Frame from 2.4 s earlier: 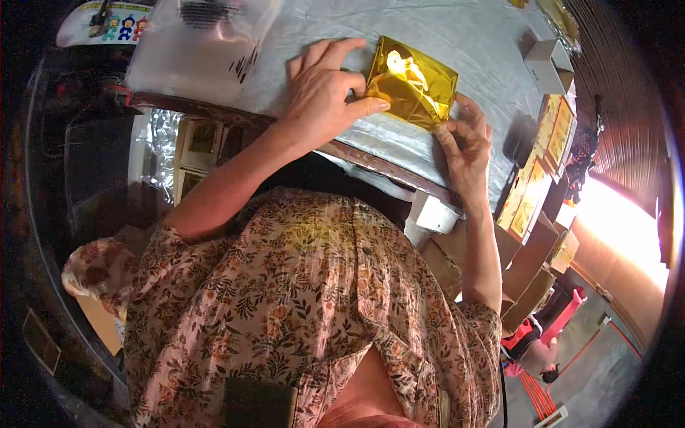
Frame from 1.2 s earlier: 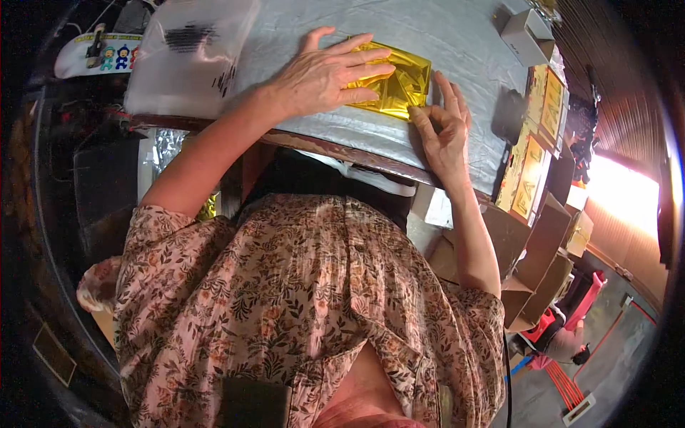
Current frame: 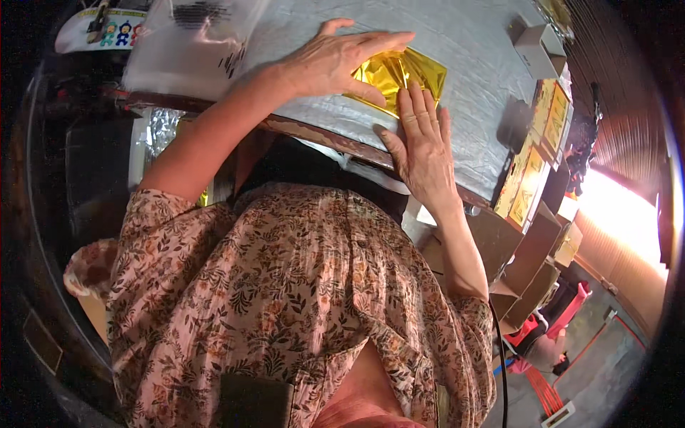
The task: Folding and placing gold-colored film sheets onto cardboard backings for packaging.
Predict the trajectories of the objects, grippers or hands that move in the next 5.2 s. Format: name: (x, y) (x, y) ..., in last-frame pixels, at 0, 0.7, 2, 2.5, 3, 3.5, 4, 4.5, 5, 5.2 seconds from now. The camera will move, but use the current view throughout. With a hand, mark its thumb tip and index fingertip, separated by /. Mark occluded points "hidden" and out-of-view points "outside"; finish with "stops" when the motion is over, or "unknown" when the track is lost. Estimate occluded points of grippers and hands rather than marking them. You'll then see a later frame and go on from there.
folded gold foil sheet: (398, 78) (398, 77) (401, 81) (402, 79) (402, 77) (401, 74) (415, 82) (433, 92) (438, 110) (452, 100)
left hand: (380, 92)/(407, 41) (358, 91)/(391, 47) (381, 102)/(413, 64) unknown
right hand: (383, 132)/(406, 90) (382, 133)/(406, 91) (405, 125)/(412, 96) (404, 124)/(407, 97) (399, 121)/(401, 97) (387, 112)/(395, 97) (445, 105)/(436, 101) (473, 109)/(462, 101) (497, 111)/(485, 103) (490, 131)/(480, 123)

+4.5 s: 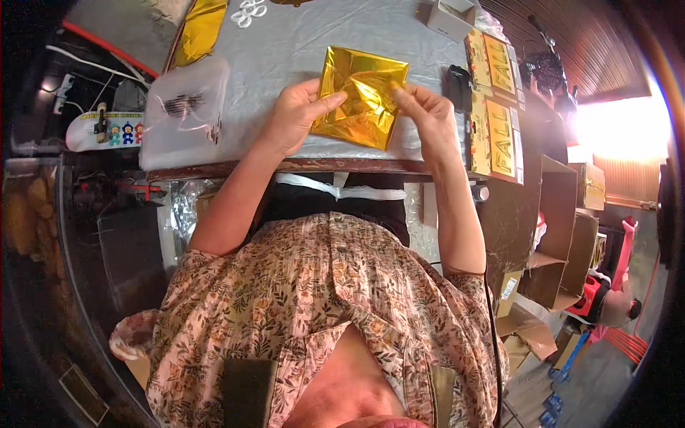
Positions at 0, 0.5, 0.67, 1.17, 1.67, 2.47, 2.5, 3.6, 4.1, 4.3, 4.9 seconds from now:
folded gold foil sheet: (360, 97) (371, 109) (377, 96) (486, 125) (567, 207) (511, 102) (505, 98) (369, 92) (357, 102) (353, 101) (367, 92)
cardboard backing card with FALL print: (496, 64) (496, 64) (496, 64) (496, 64) (497, 67) (501, 89) (496, 86) (363, 94) (352, 107) (349, 105) (360, 96)
left hand: (341, 95)/(350, 87) (352, 105)/(361, 97) (358, 93)/(366, 85) (466, 108)/(471, 106) (489, 90)/(481, 80) (514, 23)/(506, 32) (506, 21)/(499, 30) (347, 95)/(357, 82) (336, 103)/(341, 91) (335, 101)/(339, 92) (328, 110)/(338, 94)
right hand: (395, 93)/(388, 93) (417, 84)/(410, 84) (419, 102)/(413, 102) (505, 152)/(502, 148) (562, 218)/(567, 204) (545, 131)/(540, 121) (539, 126)/(534, 116) (414, 66)/(425, 59) (399, 75)/(395, 80) (394, 98)/(393, 105) (409, 94)/(403, 97)

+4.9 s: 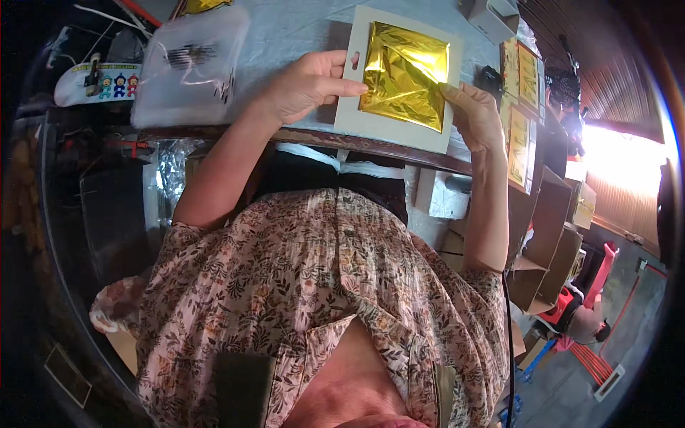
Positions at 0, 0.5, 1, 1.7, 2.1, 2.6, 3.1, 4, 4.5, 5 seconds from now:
folded gold foil sheet: (405, 76) (418, 74) (424, 70) (428, 70) (422, 69) (404, 69) (411, 106) (531, 168) (535, 216) (530, 221)
cardboard backing card with FALL print: (398, 79) (409, 71) (416, 65) (417, 68) (409, 72) (394, 65) (404, 96) (528, 162) (537, 210) (533, 216)
small white ribbon coil: hidden hidden (289, 6) (375, 64) hidden hidden hidden hidden hidden hidden
small open white box: (493, 18) (493, 18) (493, 18) (493, 18) (493, 18) (493, 18) (493, 18) (493, 18) (493, 18) (497, 36)
left hand: (363, 87)/(373, 72) (296, 5)/outside (283, 8)/outside (354, 71)/(350, 65) (373, 74)/(374, 59) (356, 76)/(361, 51) (358, 110)/(364, 86) (340, 70)/(344, 63) (471, 20)/(480, 9) (481, 40)/(483, 32)
right hand: (445, 87)/(437, 88) (453, 90)/(447, 87) (460, 87)/(453, 83) (462, 91)/(451, 84) (452, 94)/(440, 85) (446, 90)/(438, 84) (447, 130)/(443, 124) (535, 200)/(533, 190) (533, 243)/(534, 232) (530, 246)/(531, 236)

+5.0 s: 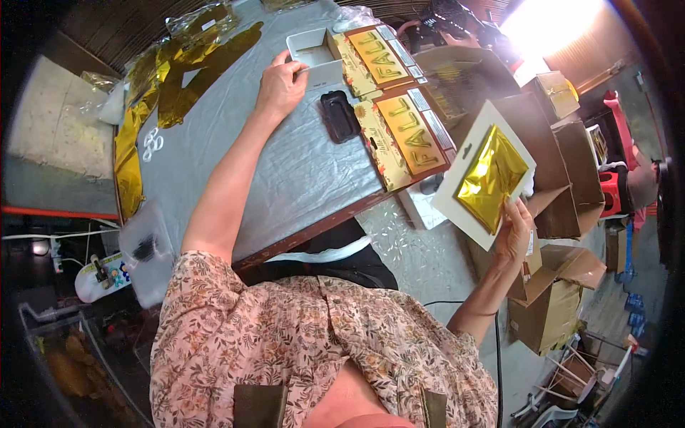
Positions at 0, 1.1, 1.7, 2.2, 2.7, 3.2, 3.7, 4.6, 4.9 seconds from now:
folded gold foil sheet: (492, 178) (470, 144) (429, 133) (430, 156) (442, 161) (410, 144) (344, 138) (279, 129) (290, 120)
cardboard backing card with FALL print: (485, 174) (462, 141) (422, 130) (418, 152) (429, 160) (397, 146) (334, 141) (235, 164) (238, 170)
left hand: (307, 73)/(305, 63) (205, 239)/(201, 228) (244, 125)/(245, 115) (318, 56)/(316, 50) (334, 53)/(336, 52) (281, 101)/(275, 100) (186, 141)/(185, 139) (177, 211)/(204, 193) (185, 221)/(203, 204)
right hand: (509, 202)/(505, 190) (491, 162)/(483, 151) (458, 144)/(454, 144) (460, 166)/(450, 157) (471, 176)/(460, 164) (437, 157)/(426, 149) (375, 145)/(367, 138) (295, 140)/(287, 132) (309, 144)/(285, 134)

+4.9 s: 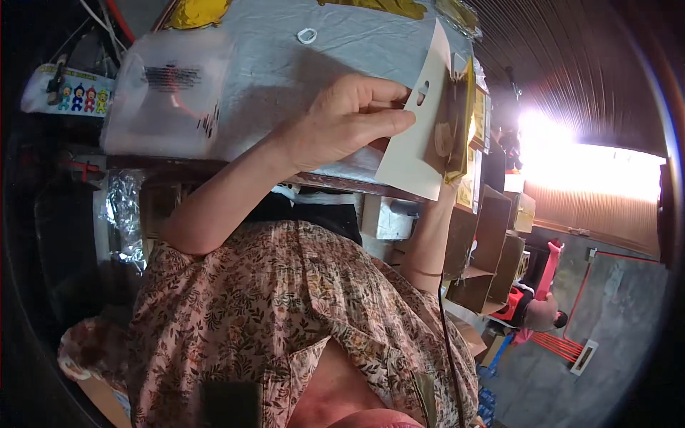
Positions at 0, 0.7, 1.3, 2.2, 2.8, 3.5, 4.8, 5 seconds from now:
folded gold foil sheet: (459, 120) (443, 171) (441, 179) (391, 177) (421, 179) (407, 174) (393, 160) (386, 147)
cardboard backing card with FALL print: (428, 118) (435, 167) (436, 174) (388, 176) (412, 175) (396, 170) (386, 158) (379, 146)
small white ribbon coil: (307, 35) (305, 33) (267, 5) stops
clear plastic bag: hidden hidden hidden hidden (172, 97) (173, 98) (276, 102) (276, 99)
left hand: (414, 121)/(425, 122) (326, 65)/(327, 51) (345, 40)/(342, 36) (416, 131)/(411, 123) (179, 103)/(177, 92) (179, 102)/(172, 97) (296, 105)/(284, 91) (296, 103)/(284, 91)
right hand: (458, 145)/(440, 119) (460, 190)/(454, 185) (459, 195)/(454, 189) (419, 190)/(415, 187) (439, 199)/(436, 189) (428, 191)/(423, 183) (420, 174)/(413, 169) (413, 160)/(406, 157)

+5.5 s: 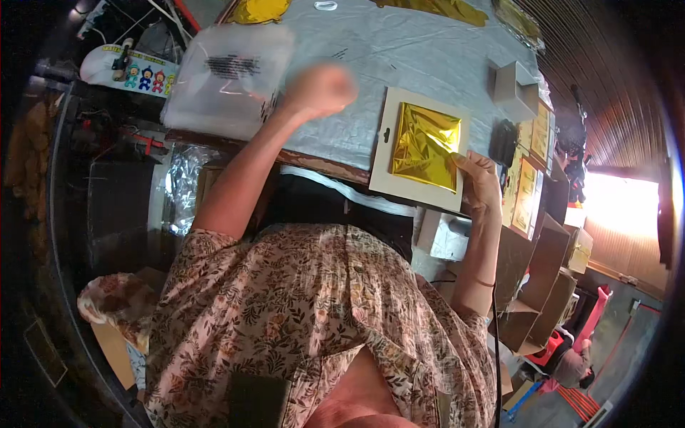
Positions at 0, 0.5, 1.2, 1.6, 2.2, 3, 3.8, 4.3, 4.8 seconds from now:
folded gold foil sheet: (427, 146) (424, 128) (428, 128) (420, 125) (425, 95) (413, 107) (401, 103) (386, 99) (397, 96)
cardboard backing card with FALL print: (420, 148) (417, 130) (422, 130) (414, 127) (419, 98) (405, 104) (391, 96) (377, 93) (391, 89)
clear plastic bag: (338, 94) (345, 106) (358, 110) (361, 101) (383, 80) (361, 91) (374, 81) (376, 89) (393, 88)
left hand: (352, 96)/(343, 89) (363, 102)/(350, 102) (380, 109)/(367, 109) (386, 110)/(375, 111) (394, 150)/(382, 149) (356, 69)/(400, 69) (360, 82)/(397, 77) (372, 83)/(405, 77) (338, 69)/(367, 66)
right hand: (456, 158)/(453, 160) (455, 140)/(450, 140) (458, 142)/(457, 146) (448, 138)/(447, 144) (453, 117)/(450, 120) (444, 130)/(439, 127) (432, 129)/(434, 126) (422, 124)/(423, 116) (441, 128)/(441, 127)

